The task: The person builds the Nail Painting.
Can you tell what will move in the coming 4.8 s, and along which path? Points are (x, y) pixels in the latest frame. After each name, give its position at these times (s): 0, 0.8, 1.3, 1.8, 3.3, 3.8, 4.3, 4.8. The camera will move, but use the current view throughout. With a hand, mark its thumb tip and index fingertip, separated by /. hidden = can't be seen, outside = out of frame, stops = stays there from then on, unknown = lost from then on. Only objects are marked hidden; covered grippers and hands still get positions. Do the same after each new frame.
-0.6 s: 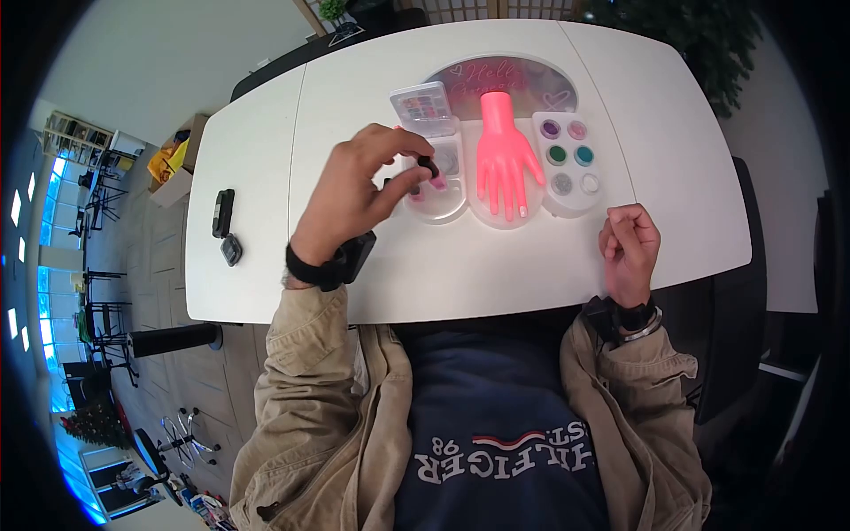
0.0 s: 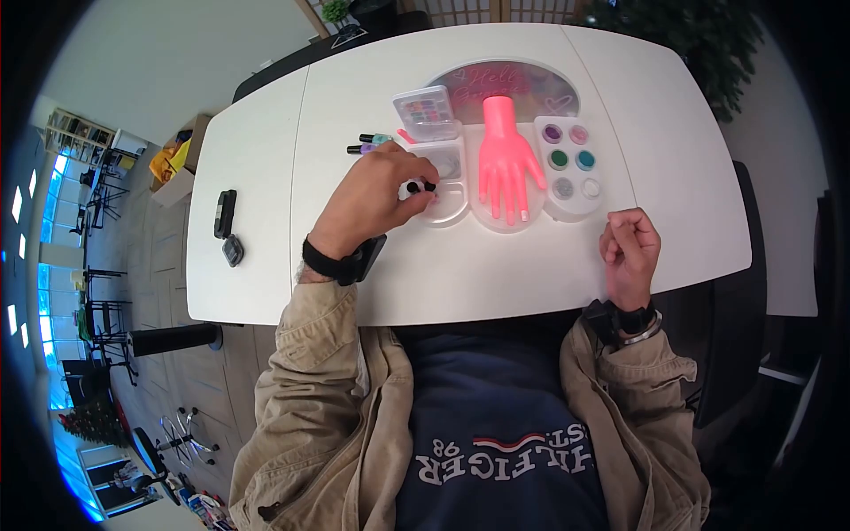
purple nail polish bottle: (361, 149) (367, 153) (394, 133) (442, 192) stops
teal nail polish bottle: (376, 138) (376, 138) (376, 138) (376, 138) (379, 137) (369, 121) (453, 183) (454, 187)
left hand: (426, 199)/(432, 182) (355, 163)/(352, 151) (379, 139)/(378, 122) (436, 198)/(443, 184) (377, 153)/(371, 143) (358, 126)/(352, 115) (452, 191)/(453, 173) (452, 199)/(461, 182)

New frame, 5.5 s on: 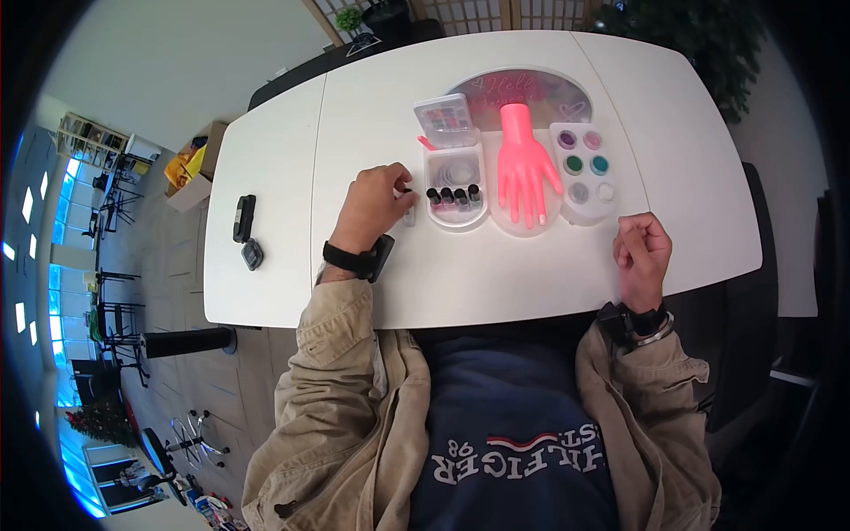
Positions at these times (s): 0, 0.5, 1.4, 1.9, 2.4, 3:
white nail polish bottle: (409, 208) (406, 201) (433, 208) (448, 212) stops
left hand: (410, 196)/(402, 182) (409, 205)/(406, 180) (457, 213)/(455, 198) (503, 295)/(498, 275) (491, 312)/(483, 308) (426, 261)/(418, 257)

